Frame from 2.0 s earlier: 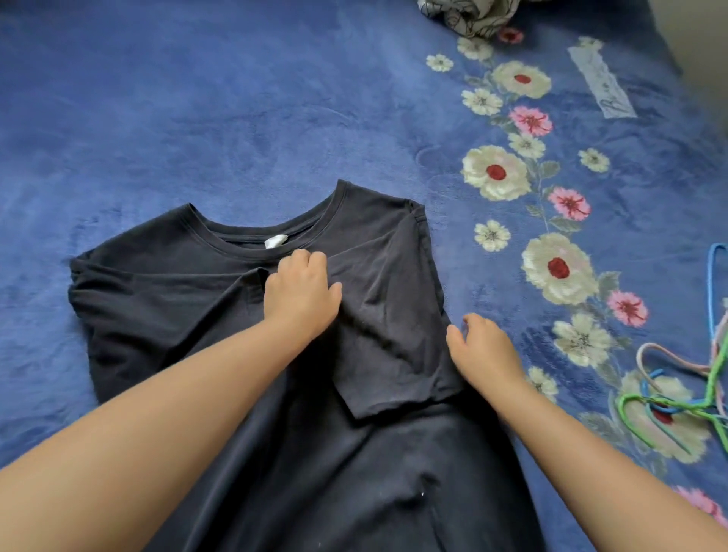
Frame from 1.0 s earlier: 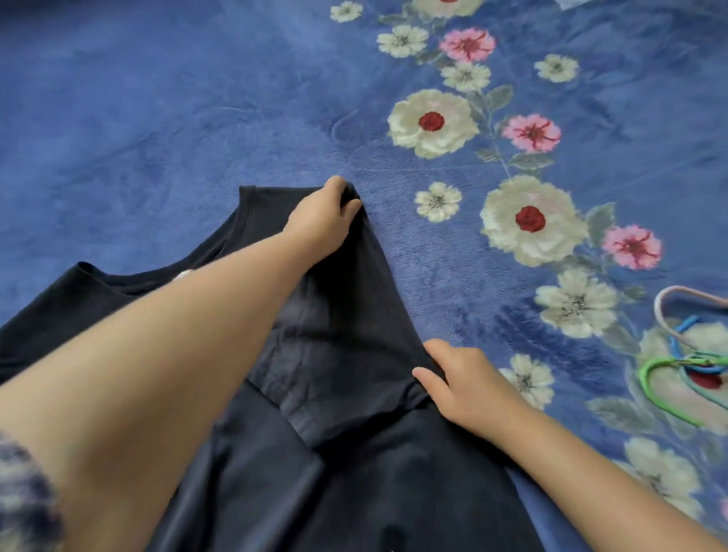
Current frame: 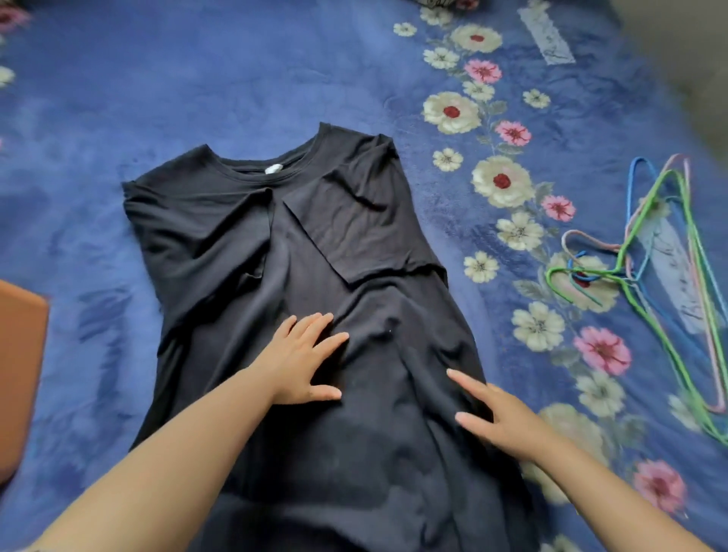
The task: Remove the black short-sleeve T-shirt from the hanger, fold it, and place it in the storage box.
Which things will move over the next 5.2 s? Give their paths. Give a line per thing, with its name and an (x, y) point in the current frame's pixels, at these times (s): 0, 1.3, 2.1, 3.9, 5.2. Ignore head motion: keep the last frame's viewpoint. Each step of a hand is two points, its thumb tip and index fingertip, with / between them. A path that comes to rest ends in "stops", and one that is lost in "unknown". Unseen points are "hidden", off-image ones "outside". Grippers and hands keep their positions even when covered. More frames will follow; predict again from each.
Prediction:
black short-sleeve T-shirt: (324, 347) (288, 389) (253, 540) (271, 354) (300, 320)
left hand: (351, 396)/(342, 330) (91, 526)/(117, 503) outside outside (184, 268)/(194, 266)
right hand: (453, 416)/(443, 367) outside/(535, 485) outside (646, 314)/(662, 316) (268, 298)/(253, 301)

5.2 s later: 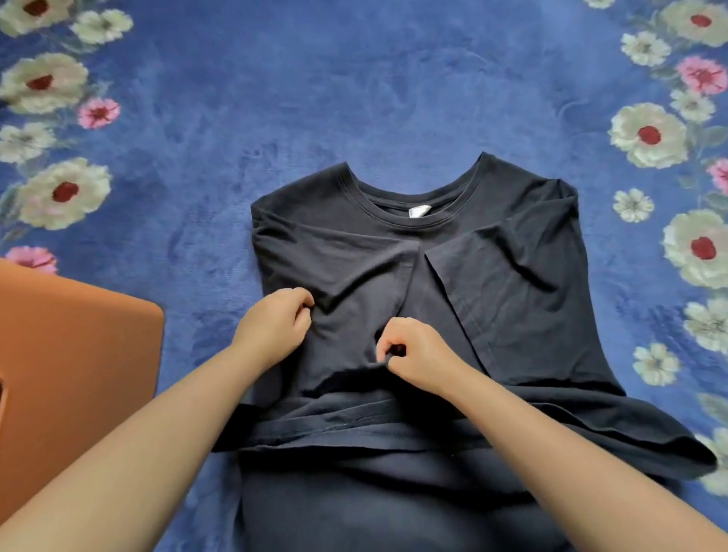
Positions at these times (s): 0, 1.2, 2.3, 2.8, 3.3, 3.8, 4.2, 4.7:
black short-sleeve T-shirt: (427, 393) (428, 346) (431, 362) (443, 339) (447, 318) (465, 316) (456, 324) (450, 357)
left hand: (303, 301)/(309, 293) (332, 224)/(318, 226) (419, 282)/(402, 265) (466, 201)/(458, 205) (542, 207)/(521, 202) (585, 195)/(560, 189) (498, 223)/(480, 226) (497, 313)/(452, 299)
right hand: (392, 356)/(375, 357) (392, 357)/(419, 368) (523, 401)/(533, 371) (494, 373)/(502, 363) (559, 289)/(573, 300) (570, 298)/(581, 309) (564, 309)/(587, 313) (578, 383)/(622, 393)

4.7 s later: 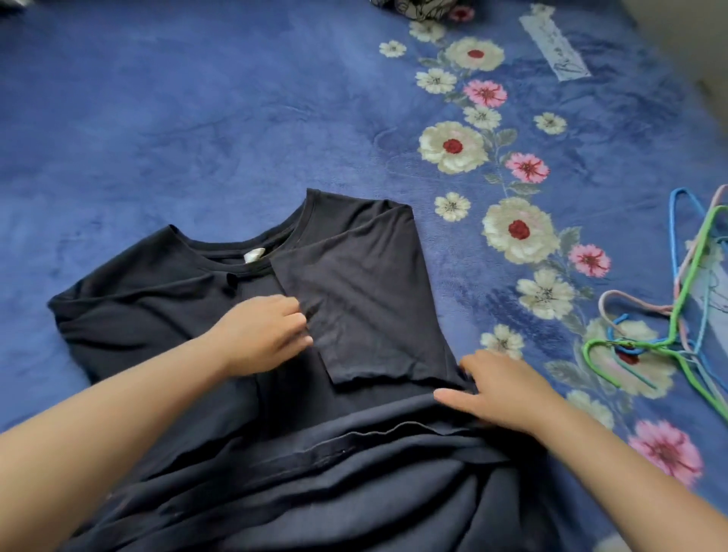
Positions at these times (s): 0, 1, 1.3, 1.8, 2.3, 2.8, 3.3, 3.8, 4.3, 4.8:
black short-sleeve T-shirt: (301, 393) (278, 473) (248, 477) (255, 361) (268, 327) (285, 336) (272, 335) (274, 346) (267, 355) (272, 353)
left hand: (325, 335)/(294, 332) (33, 534)/(41, 538) outside outside (32, 262)/(44, 243) (49, 283)/(64, 299) (125, 434)/(141, 444) (68, 449)/(72, 458) (30, 495)/(75, 469) outside
right hand: (429, 384)/(471, 382) (561, 399)/(543, 398) (557, 341)/(532, 331) (439, 169)/(440, 185) (410, 151)/(415, 152) (424, 215)/(444, 227) (450, 354)/(460, 380) (492, 348)/(508, 351) (527, 372)/(523, 376) (527, 395)/(532, 390)

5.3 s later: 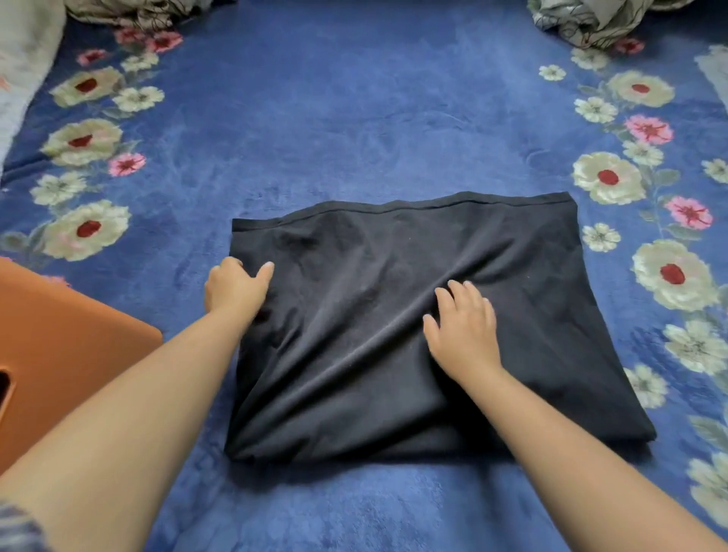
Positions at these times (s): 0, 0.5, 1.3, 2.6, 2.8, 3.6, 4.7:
black short-sleeve T-shirt: (421, 336) (409, 321) (407, 327) (285, 340) (287, 342) (300, 337) (301, 381)
left hand: (266, 258)/(235, 262) (204, 202)/(195, 208) (360, 326)/(339, 303) (181, 311)/(195, 339) (236, 328)/(208, 337) (238, 247)/(235, 238) (232, 494)/(266, 453)
right hand: (427, 320)/(439, 314) (404, 309)/(414, 281) (548, 318)/(598, 311) (250, 422)/(264, 389) (347, 379)/(376, 350) (370, 261)/(379, 282) (369, 507)/(372, 476)

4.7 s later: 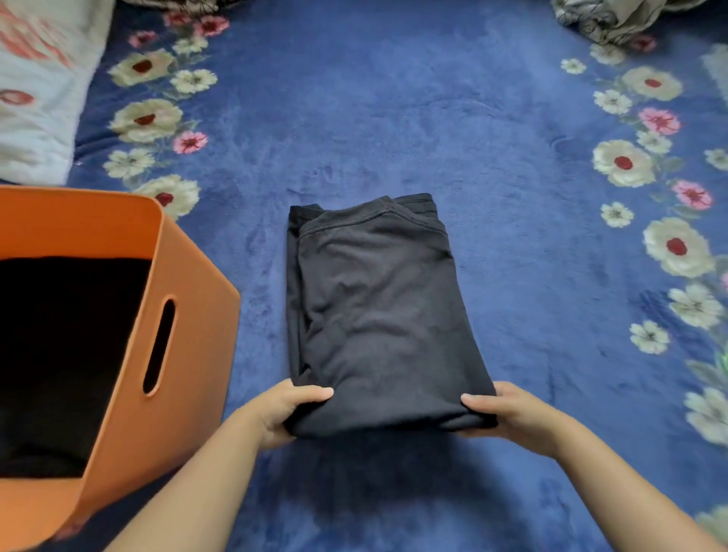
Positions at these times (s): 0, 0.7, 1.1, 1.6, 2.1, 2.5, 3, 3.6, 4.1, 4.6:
black short-sleeve T-shirt: (381, 324) (373, 261) (367, 259) (368, 266) (382, 280) (60, 175) outside (105, 357) (124, 360) (99, 361)
left hand: (340, 406)/(344, 388) (303, 229)/(313, 242) (341, 241)/(290, 234) (331, 235)/(283, 236) (331, 262)/(319, 265) outside outside (31, 347)/(45, 342) (113, 324)/(118, 337) (71, 304)/(79, 283)
right hand: (458, 408)/(439, 402) (446, 207)/(426, 228) (405, 242)/(432, 214) (418, 232)/(454, 228) (438, 251)/(435, 253) (239, 88)/(222, 47) outside (55, 267)/(50, 230) (151, 255)/(160, 226) (131, 311)/(165, 288)

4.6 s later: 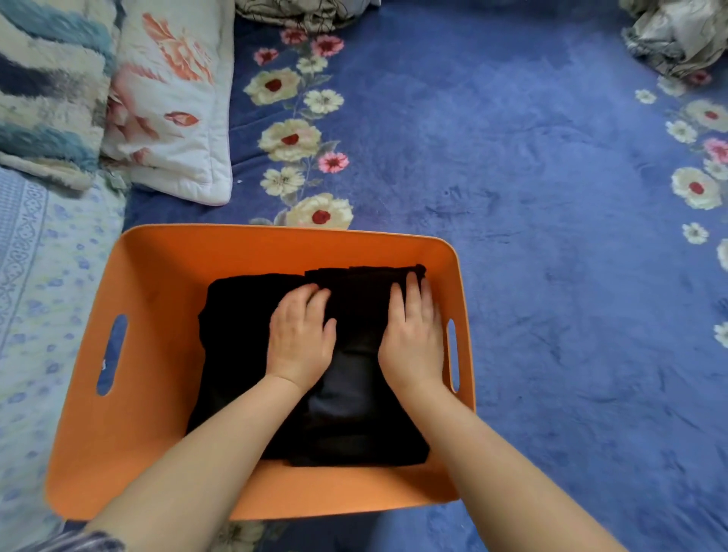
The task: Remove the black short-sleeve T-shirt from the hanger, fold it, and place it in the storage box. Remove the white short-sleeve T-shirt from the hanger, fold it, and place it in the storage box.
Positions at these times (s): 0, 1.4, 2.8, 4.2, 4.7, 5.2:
left hand: (334, 319)/(319, 299) (360, 396)/(340, 343) unknown
right hand: (397, 325)/(393, 304) (406, 365)/(402, 331) unknown

